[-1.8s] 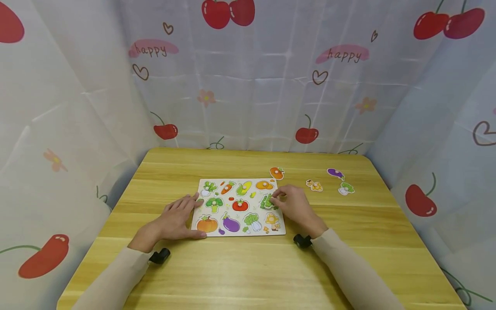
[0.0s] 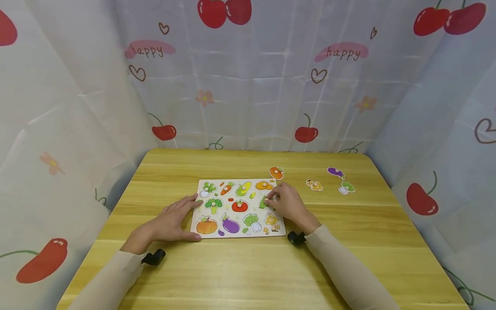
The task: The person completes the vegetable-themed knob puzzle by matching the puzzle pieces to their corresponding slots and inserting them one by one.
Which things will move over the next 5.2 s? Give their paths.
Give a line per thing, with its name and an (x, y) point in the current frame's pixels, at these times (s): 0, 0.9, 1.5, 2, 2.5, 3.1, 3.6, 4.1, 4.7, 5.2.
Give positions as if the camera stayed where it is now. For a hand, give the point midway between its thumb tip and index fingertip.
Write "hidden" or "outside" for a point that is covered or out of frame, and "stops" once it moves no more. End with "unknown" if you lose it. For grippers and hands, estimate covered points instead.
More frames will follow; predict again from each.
orange pumpkin puzzle piece: (276, 173) (276, 173) (276, 173) (281, 176) (283, 177) (280, 178) (269, 183) (256, 192) (237, 206) (221, 218)
right hand: (268, 202) (280, 175) (277, 173) (282, 176) (284, 175) (282, 178) (271, 184) (258, 193) (240, 207) (224, 218)

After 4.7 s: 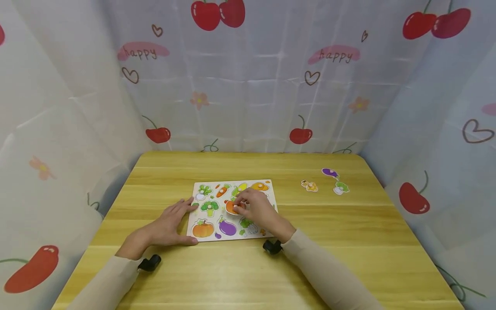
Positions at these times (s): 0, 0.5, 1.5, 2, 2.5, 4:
orange pumpkin puzzle piece: (233, 208) (217, 220) (202, 229) stops
right hand: (236, 209) (219, 220) (203, 229) (202, 230) (204, 230) (284, 181)

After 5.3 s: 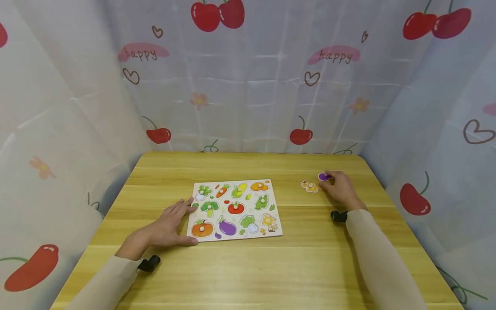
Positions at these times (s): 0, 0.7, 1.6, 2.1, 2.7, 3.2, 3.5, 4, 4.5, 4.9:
purple eggplant puzzle piece: (325, 177) (325, 181) (324, 181) (314, 180) (291, 185) (274, 196) (264, 201) (250, 208) (234, 223) (228, 227)
right hand: (324, 176) (325, 180) (326, 180) (316, 180) (294, 187) (276, 197) (266, 202) (251, 209) (234, 222) (227, 228)

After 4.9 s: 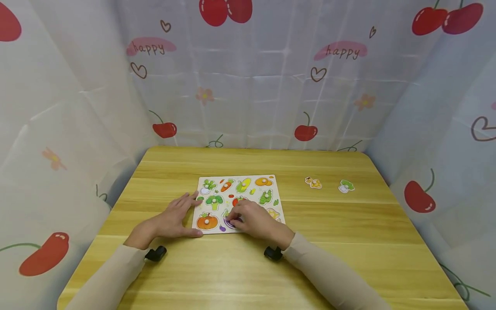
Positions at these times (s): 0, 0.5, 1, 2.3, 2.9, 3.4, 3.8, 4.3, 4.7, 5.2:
green and white cabbage puzzle piece: (346, 186) (346, 186) (346, 186) (346, 186) (346, 186) (346, 186) (344, 187) (343, 188) (340, 190) (328, 191)
right hand: (231, 222) (228, 221) (229, 221) (275, 196) (321, 184) (343, 183) (345, 187) (346, 189) (343, 190) (331, 192)

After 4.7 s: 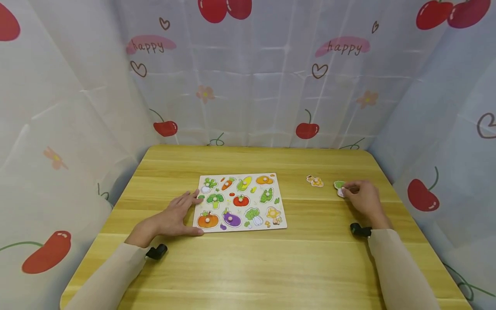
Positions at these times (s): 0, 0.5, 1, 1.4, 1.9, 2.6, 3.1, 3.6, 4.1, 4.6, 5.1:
green and white cabbage puzzle piece: (341, 189) (329, 190) (307, 195) (289, 201) (268, 210) (254, 217) stops
right hand: (345, 189) (332, 191) (311, 195) (293, 203) (271, 211) (257, 218) (256, 217) (257, 217) (257, 218) (257, 218) (264, 208)

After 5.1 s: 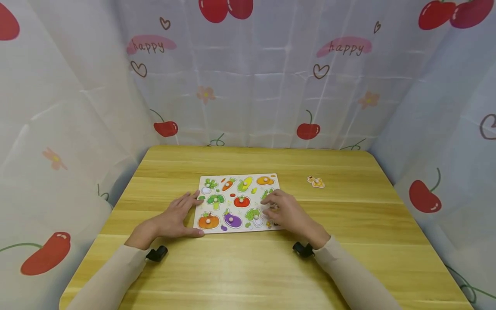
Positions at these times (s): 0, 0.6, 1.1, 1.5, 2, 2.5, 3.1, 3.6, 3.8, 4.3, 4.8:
yellow mushroom puzzle piece: (316, 182) (316, 182) (316, 182) (315, 181) (313, 182) (312, 182) (312, 182) (312, 187) (310, 189) (301, 195) (283, 207)
right hand: (265, 209) (293, 191) (316, 183) (319, 185) (317, 184) (317, 185) (317, 185) (316, 186) (314, 188) (304, 195) (287, 207)

